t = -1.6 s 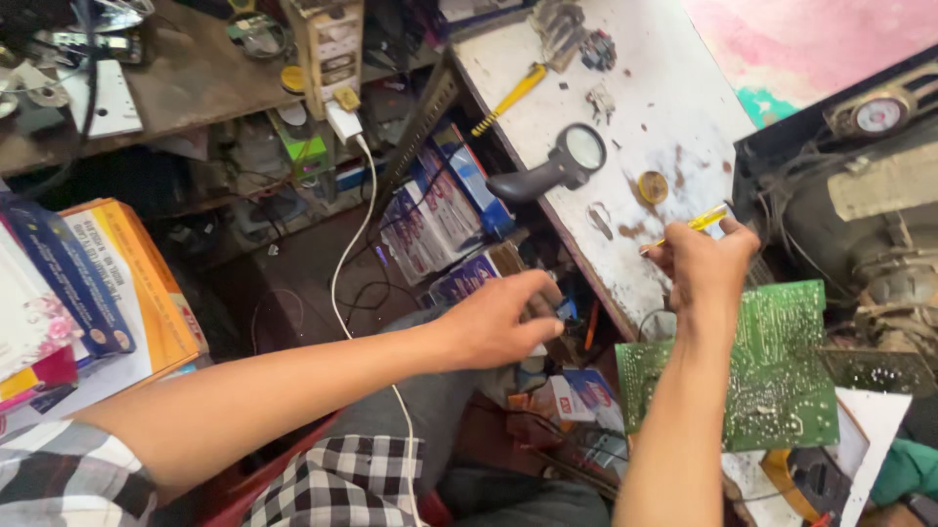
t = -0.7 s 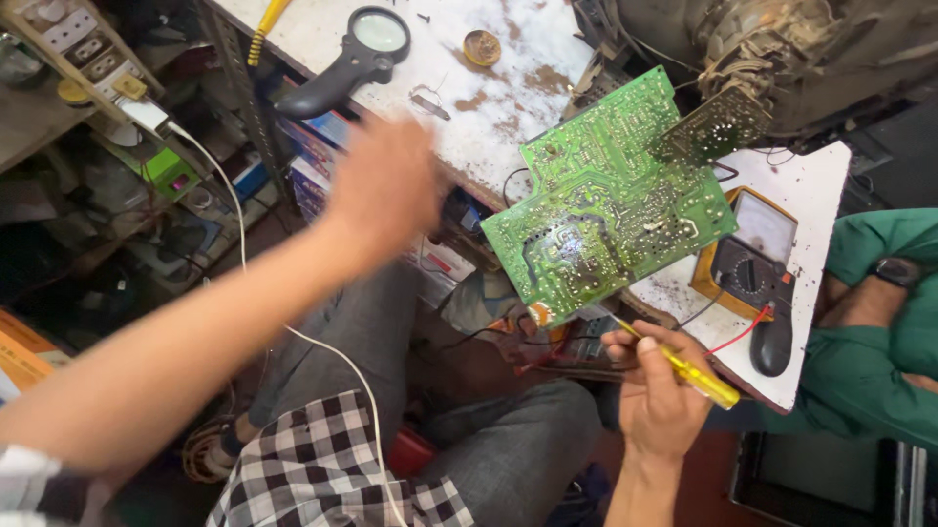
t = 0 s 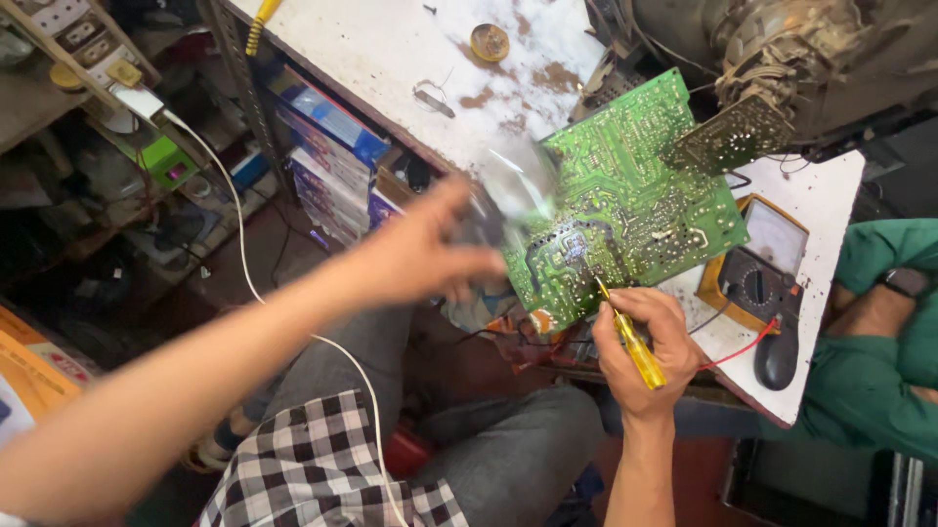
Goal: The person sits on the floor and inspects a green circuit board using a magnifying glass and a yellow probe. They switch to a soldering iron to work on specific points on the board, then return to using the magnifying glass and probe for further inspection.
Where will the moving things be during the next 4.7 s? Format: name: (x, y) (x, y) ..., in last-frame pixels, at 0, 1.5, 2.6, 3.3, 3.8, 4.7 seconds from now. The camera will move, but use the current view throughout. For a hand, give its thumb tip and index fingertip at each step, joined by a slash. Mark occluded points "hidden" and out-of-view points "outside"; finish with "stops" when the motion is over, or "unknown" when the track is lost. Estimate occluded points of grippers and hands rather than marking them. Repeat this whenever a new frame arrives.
black magnifying glass: (495, 202) (594, 307) (593, 309) (591, 313) stops
yellow screwdriver probe: (630, 338) (680, 271) (672, 316) (655, 324) (673, 319) (640, 327)
left hand: (499, 263)/(499, 194) (576, 350)/(564, 318) (573, 354)/(561, 320) (572, 357)/(562, 322) (569, 357)/(556, 326) (564, 355)/(557, 321)
right hand: (607, 303)/(620, 294) (626, 270)/(632, 256) (622, 271)/(632, 266) (610, 283)/(630, 276) (622, 281)/(629, 272) (604, 291)/(623, 278)

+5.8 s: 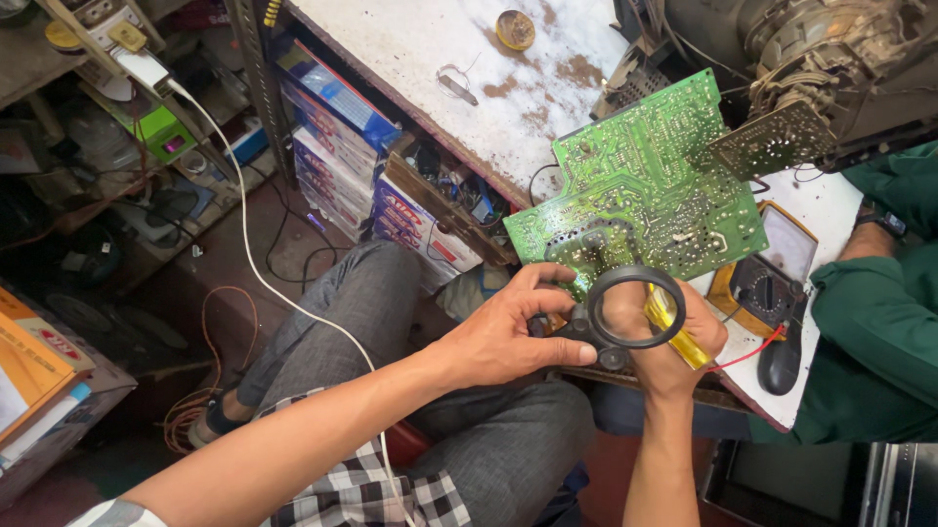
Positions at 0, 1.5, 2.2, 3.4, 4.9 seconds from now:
yellow screwdriver probe: (673, 326) (658, 329) (636, 336) (651, 341) (689, 319)

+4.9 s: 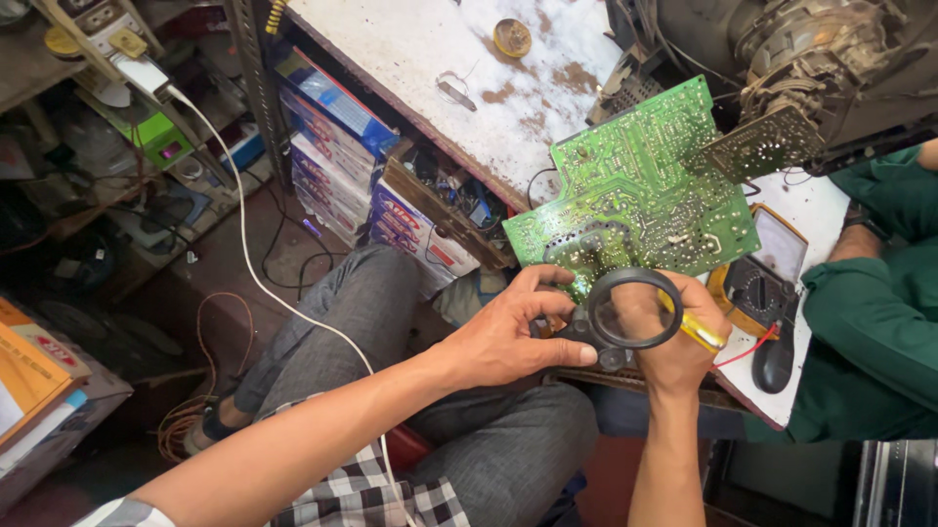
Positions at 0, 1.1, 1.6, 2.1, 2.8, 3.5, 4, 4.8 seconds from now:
yellow screwdriver probe: (683, 319) (694, 293) (676, 328) (684, 309) (694, 300) (692, 301) (681, 323) (685, 321)

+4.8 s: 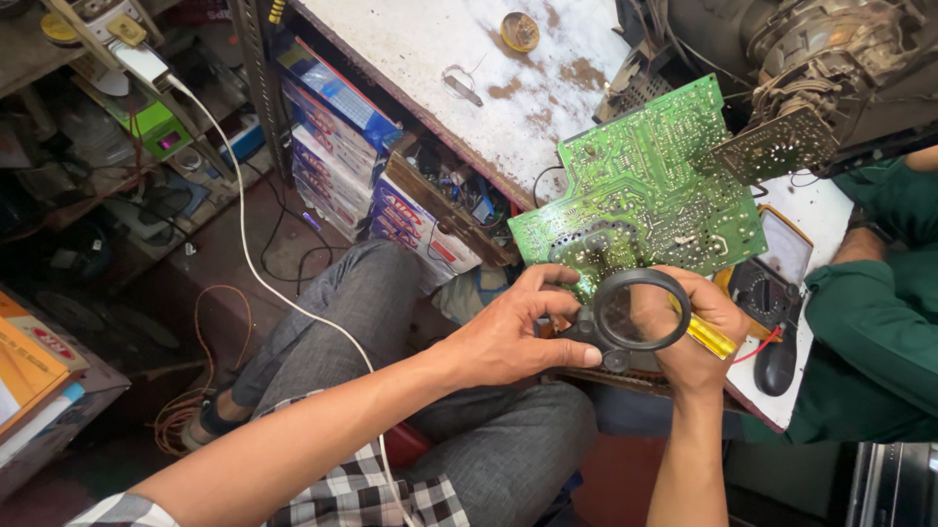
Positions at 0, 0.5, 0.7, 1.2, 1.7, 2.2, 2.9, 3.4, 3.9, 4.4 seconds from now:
yellow screwdriver probe: (690, 324) (686, 328) (678, 332) (687, 326) (686, 328) (680, 325) (697, 273) (703, 285) stops

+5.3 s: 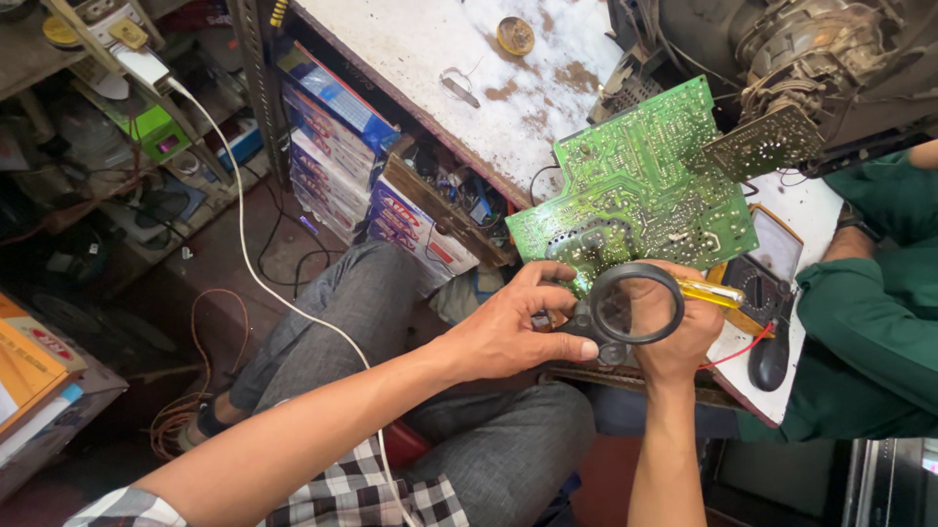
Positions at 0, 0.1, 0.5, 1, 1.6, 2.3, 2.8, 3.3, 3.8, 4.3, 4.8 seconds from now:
yellow screwdriver probe: (690, 288) (695, 290) (696, 303) (693, 313) (692, 314) (689, 320) (693, 312) (695, 313) (696, 307) (692, 315) (695, 316)
right hand: (633, 271)/(642, 269) (639, 268)/(645, 266) (645, 277)/(656, 269) (645, 279)/(654, 270) (641, 279)/(653, 269) (640, 279)/(656, 276) (640, 280)/(653, 276) (642, 280)/(658, 275) (641, 279)/(655, 272) (635, 280)/(655, 279) (641, 280)/(658, 280)

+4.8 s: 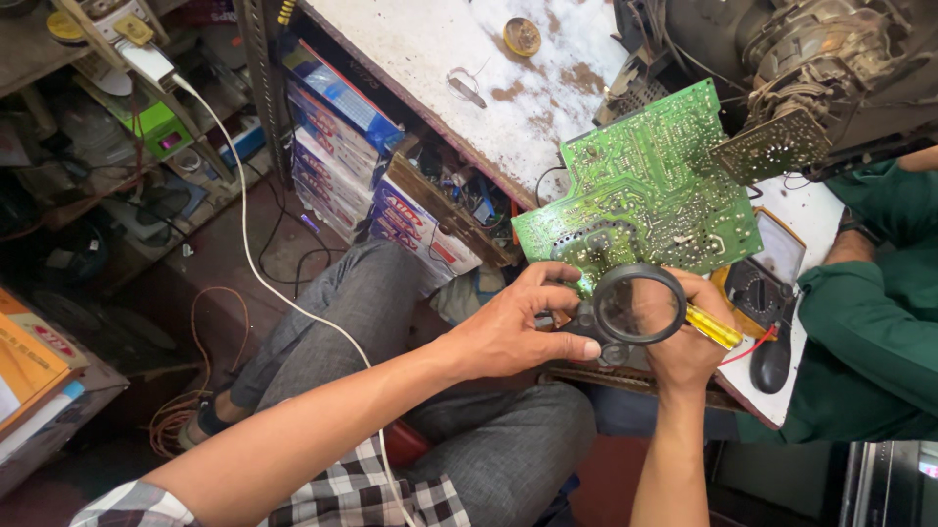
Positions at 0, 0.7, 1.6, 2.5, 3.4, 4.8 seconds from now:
black magnifying glass: (610, 316) (608, 315) (610, 317) (405, 285) (329, 287) (608, 286)
yellow screwdriver probe: (695, 318) (684, 316) (675, 324) (551, 192) (495, 80) (495, 80)
left hand: (589, 356)/(568, 327) (586, 355)/(569, 326) (587, 357)/(572, 326) (398, 306)/(409, 299) (329, 304)/(334, 300) (587, 332)/(566, 305)
right hand: (642, 282)/(659, 282) (632, 282)/(657, 276) (630, 282)/(647, 279) (502, 195)/(527, 187) (503, 230)/(509, 220) (664, 350)/(664, 328)

